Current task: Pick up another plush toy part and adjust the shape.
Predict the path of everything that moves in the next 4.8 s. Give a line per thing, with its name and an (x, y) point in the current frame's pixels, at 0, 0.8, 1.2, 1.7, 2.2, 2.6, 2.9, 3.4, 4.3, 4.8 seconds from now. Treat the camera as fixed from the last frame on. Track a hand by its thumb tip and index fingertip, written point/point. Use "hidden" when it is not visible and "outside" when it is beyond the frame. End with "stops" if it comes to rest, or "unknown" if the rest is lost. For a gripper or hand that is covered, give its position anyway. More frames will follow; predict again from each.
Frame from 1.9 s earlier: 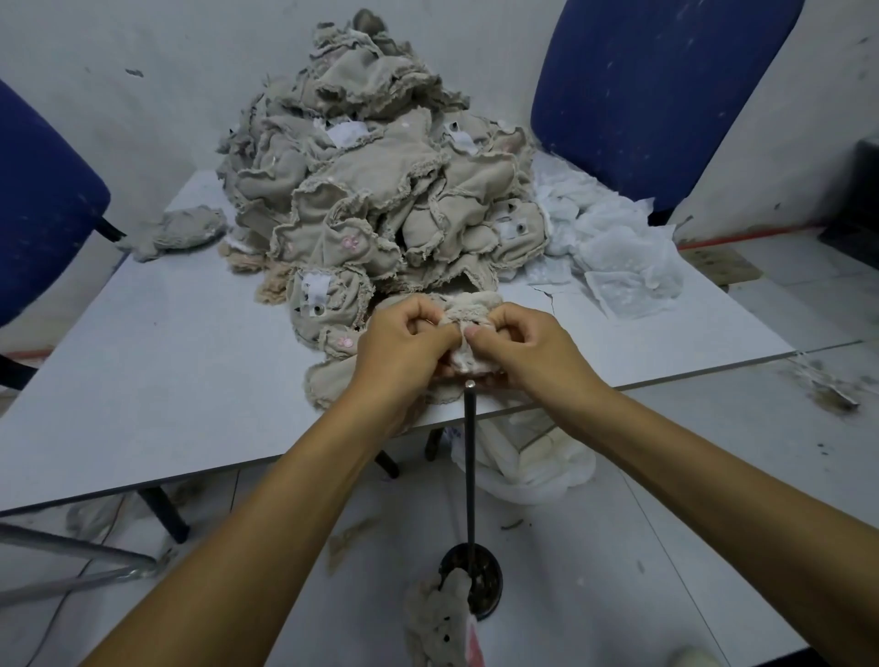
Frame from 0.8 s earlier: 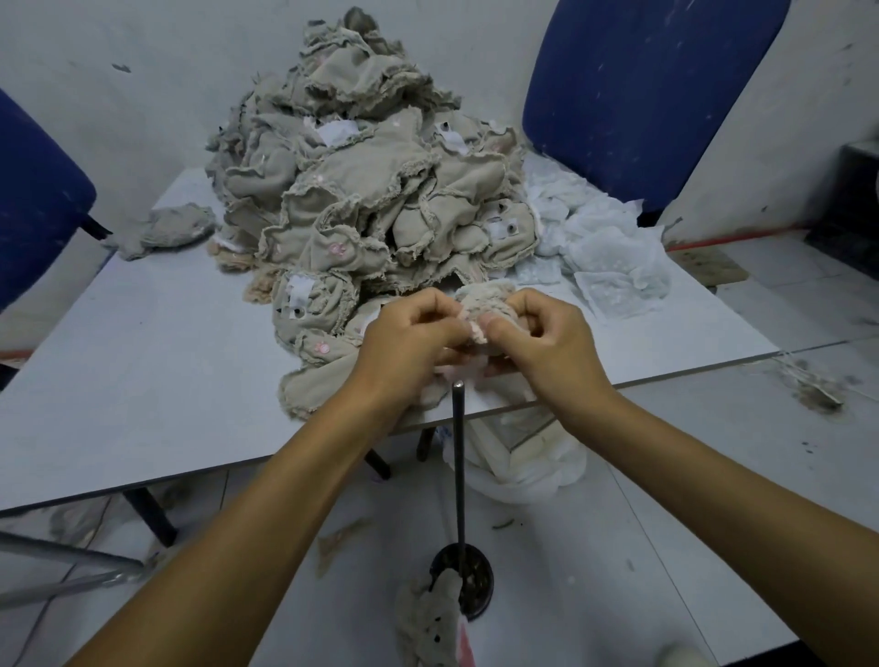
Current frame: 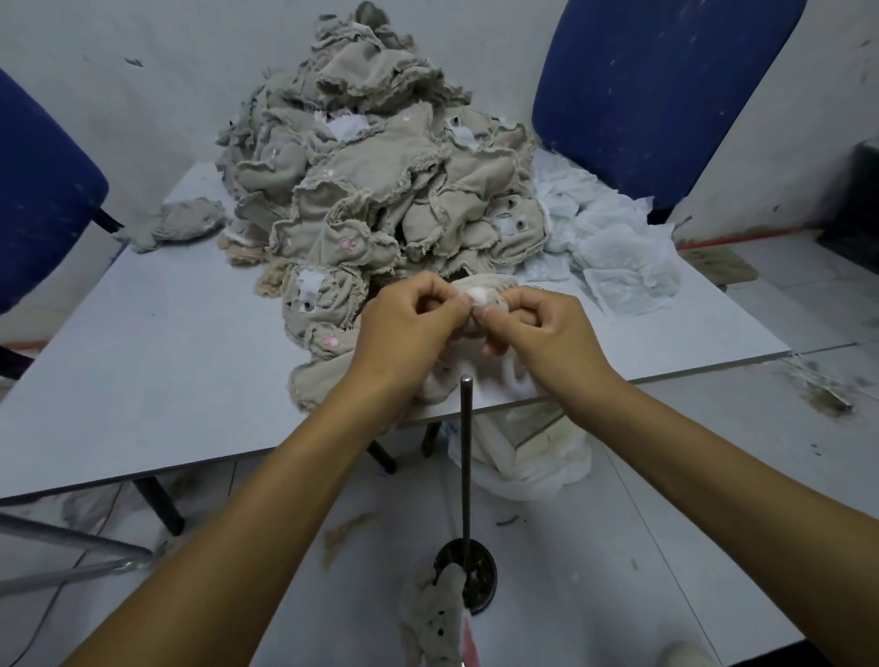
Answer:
grey plush toy with pink hat: (474, 314) (465, 302) (458, 317) (457, 317) (467, 277) (474, 324) (472, 303) (469, 294) (479, 331) (453, 336)
left hand: (476, 297)/(468, 311) (476, 332)/(485, 284) (453, 320)/(462, 323) (446, 324)/(456, 323) (399, 309)/(431, 258) (440, 352)/(473, 336) (453, 298)/(443, 280) (471, 279)/(462, 257) (473, 303)/(472, 278) (427, 353)/(409, 375)
right hand: (479, 310)/(486, 328) (499, 276)/(501, 282) (493, 294)/(487, 279) (488, 320)/(491, 309) (590, 234)/(587, 238) (492, 314)/(521, 275) (481, 304)/(504, 230) (480, 300)/(509, 255) (486, 303)/(496, 258) (485, 348)/(491, 365)

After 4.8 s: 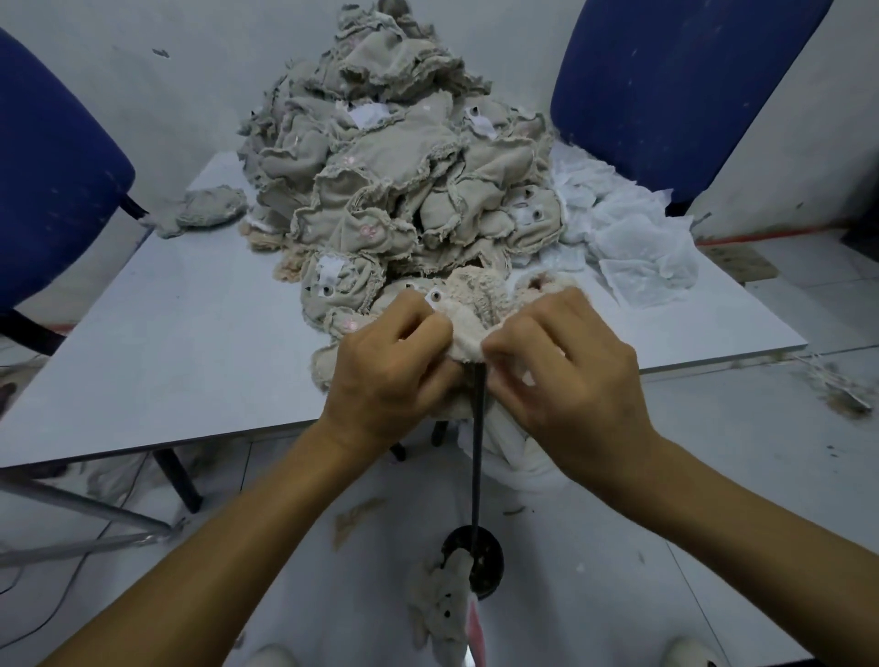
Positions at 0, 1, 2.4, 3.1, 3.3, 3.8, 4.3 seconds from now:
grey plush toy with pink hat: (470, 316) (465, 382) (495, 379) (480, 411) (483, 418) (487, 390) (481, 416)
left hand: (443, 333)/(425, 354) (452, 420)/(427, 390) (479, 361)/(478, 344) (481, 388)/(480, 385) (483, 395)/(471, 409) (473, 394)/(463, 377) (470, 415)/(446, 400)
right hand: (501, 328)/(505, 346) (513, 363)/(506, 360) (516, 378)/(511, 384) (507, 405)/(504, 417) (506, 421)/(503, 427) (492, 367)/(488, 350) (470, 398)/(476, 391)

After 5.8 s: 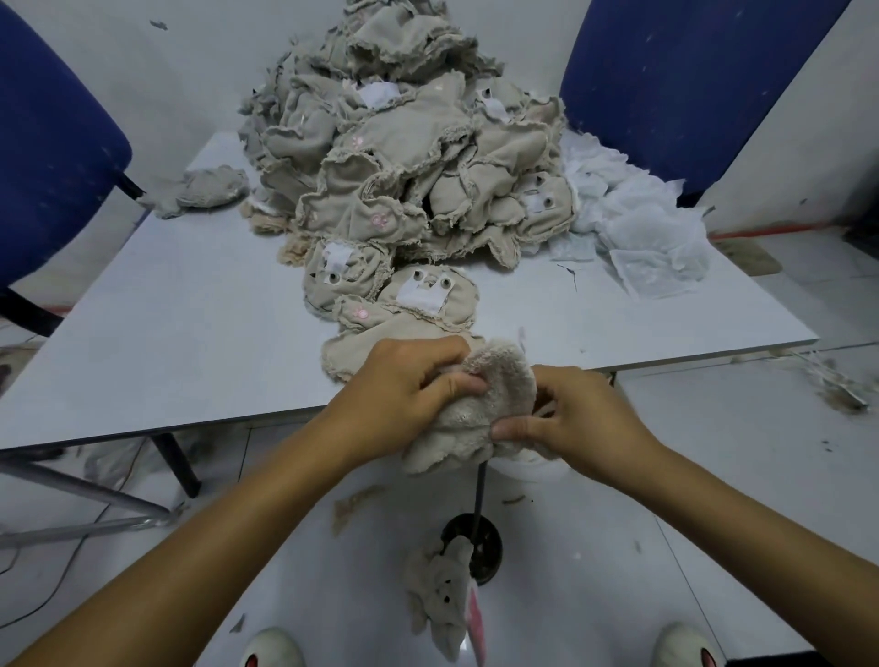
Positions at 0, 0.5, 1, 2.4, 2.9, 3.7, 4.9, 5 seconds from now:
grey plush toy with pink hat: (481, 406) (467, 379) (469, 378) (491, 372) (485, 376) (508, 358) (477, 398) (474, 363)
left hand: (485, 381)/(454, 387) (443, 416)/(467, 361) (475, 357)/(464, 342) (497, 383)/(487, 348) (497, 383)/(484, 354) (507, 384)/(480, 324) (472, 412)/(479, 377) (473, 366)/(474, 343)
right hand: (487, 434)/(492, 411) (500, 370)/(503, 349) (495, 378)/(493, 328) (516, 377)/(521, 358) (496, 377)/(513, 369) (563, 351)/(576, 358) (493, 428)/(476, 373) (513, 385)/(505, 329)

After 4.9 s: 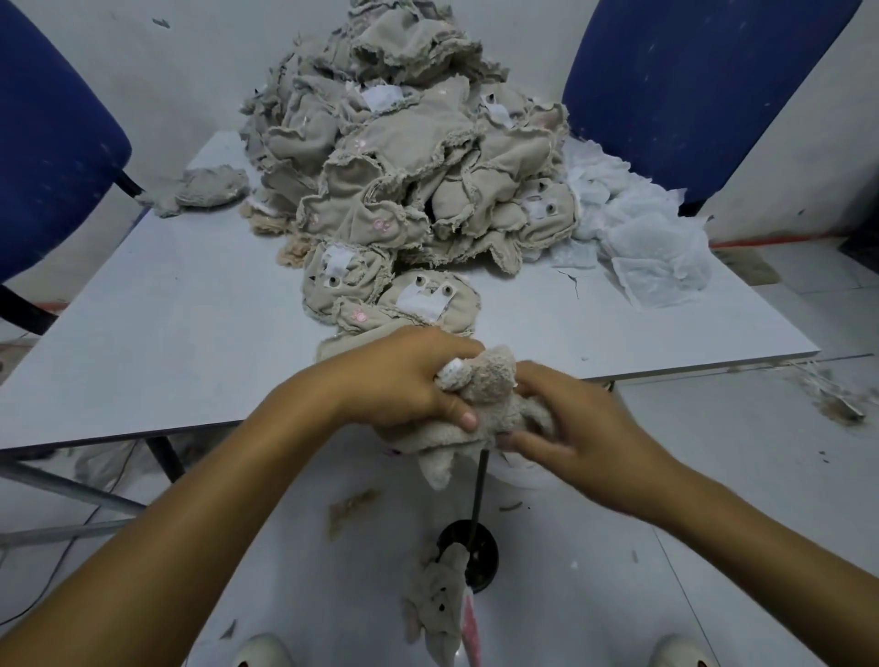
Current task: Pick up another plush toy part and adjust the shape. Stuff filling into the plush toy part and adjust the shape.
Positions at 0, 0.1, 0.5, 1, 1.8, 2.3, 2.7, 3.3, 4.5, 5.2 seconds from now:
grey plush toy with pink hat: (478, 406) (476, 371) (507, 330) (543, 328) (533, 335) (516, 344) (502, 339) (505, 331) (503, 333) (510, 328)
white filling pouch: hidden hidden hidden hidden (614, 274) (537, 267) (535, 305) (535, 322) (526, 318) (531, 312)
left hand: (473, 419)/(480, 384) (475, 373)/(476, 350) (463, 287)/(457, 233) (524, 310)/(539, 308) (521, 304)/(520, 304) (506, 302)/(521, 312) (499, 300)/(506, 305) (504, 298)/(512, 291) (500, 291)/(508, 284) (508, 278)/(519, 276)
right hand: (493, 436)/(478, 380) (515, 393)/(508, 337) (546, 284)/(565, 224) (612, 307)/(600, 279) (600, 264)/(622, 262) (521, 272)/(526, 247) (515, 316)/(527, 289) (512, 306)/(511, 304) (508, 322)/(506, 293) (519, 307)/(515, 290)

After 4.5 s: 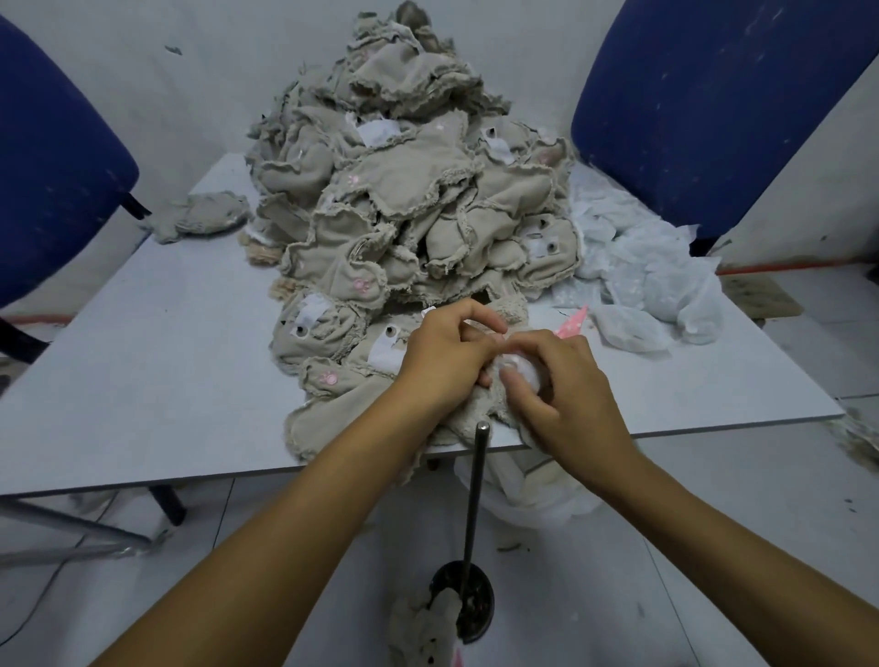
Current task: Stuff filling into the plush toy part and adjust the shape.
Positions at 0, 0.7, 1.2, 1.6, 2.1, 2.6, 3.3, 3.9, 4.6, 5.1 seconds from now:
grey plush toy with pink hat: (494, 385) (502, 382) (505, 379) (499, 381) (518, 383) (508, 370) (530, 354) (527, 328) (532, 320) (525, 323)
left hand: (494, 338)/(502, 332) (502, 325)/(514, 325) (506, 324)/(519, 326) (502, 317)/(508, 317) (520, 348)/(527, 314) (505, 329)/(518, 292) (515, 328)/(527, 275) (517, 317)/(540, 265) (515, 303)/(519, 207) (525, 302)/(529, 279)
right hand: (500, 374)/(499, 344) (511, 360)/(509, 340) (510, 349)/(519, 343) (498, 366)/(505, 333) (523, 353)/(532, 301) (525, 335)/(515, 295) (537, 307)/(534, 260) (547, 300)/(543, 225) (553, 289)/(538, 193) (566, 262)/(579, 180)

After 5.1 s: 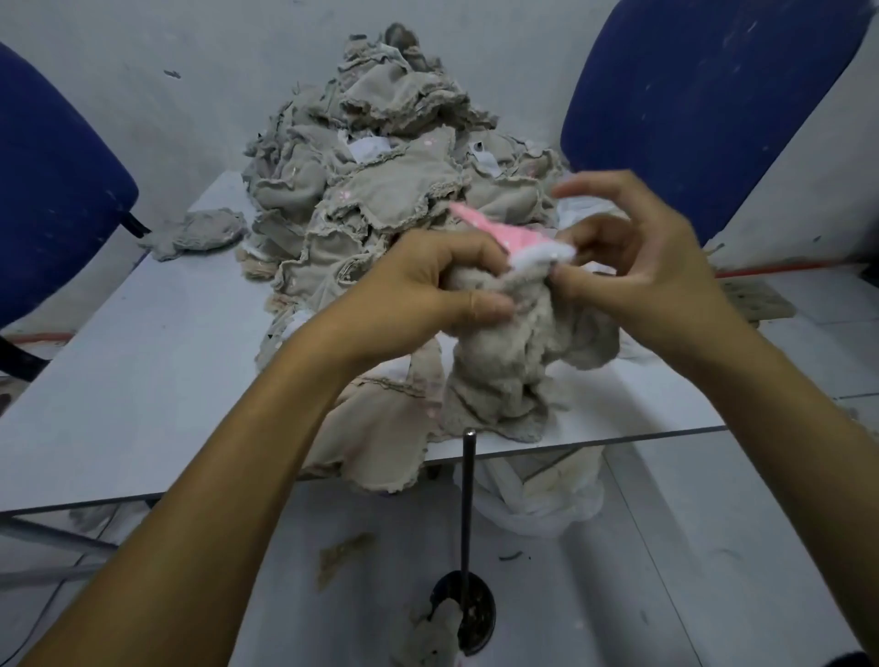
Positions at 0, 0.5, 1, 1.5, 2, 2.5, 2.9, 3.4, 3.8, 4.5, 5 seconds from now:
grey plush toy with pink hat: (511, 330) (527, 330) (546, 611) stops
inside-out grey plush toy skin: (382, 419) (382, 419) (387, 410) (454, 385) (509, 336) (474, 346) (477, 356) (493, 372) (486, 378) (487, 379) (479, 400)
left hand: (509, 310)/(511, 287) (518, 282)/(512, 272) (425, 386)/(411, 334) (476, 339)/(479, 300) (440, 316)/(448, 284) (444, 302)/(443, 296) (452, 308)/(459, 297) (454, 338)/(502, 302) (493, 339)/(477, 334) (467, 371)/(462, 361) (477, 360)/(440, 380)
right hand: (548, 270)/(557, 192) (559, 260)/(557, 192) (493, 334)/(473, 332) (460, 341)/(464, 319) (516, 316)/(497, 317) (544, 321)/(518, 265) (520, 329)/(496, 306) (510, 340)/(501, 334) (486, 339)/(490, 355) (466, 374)/(476, 375) (479, 392)/(496, 368)

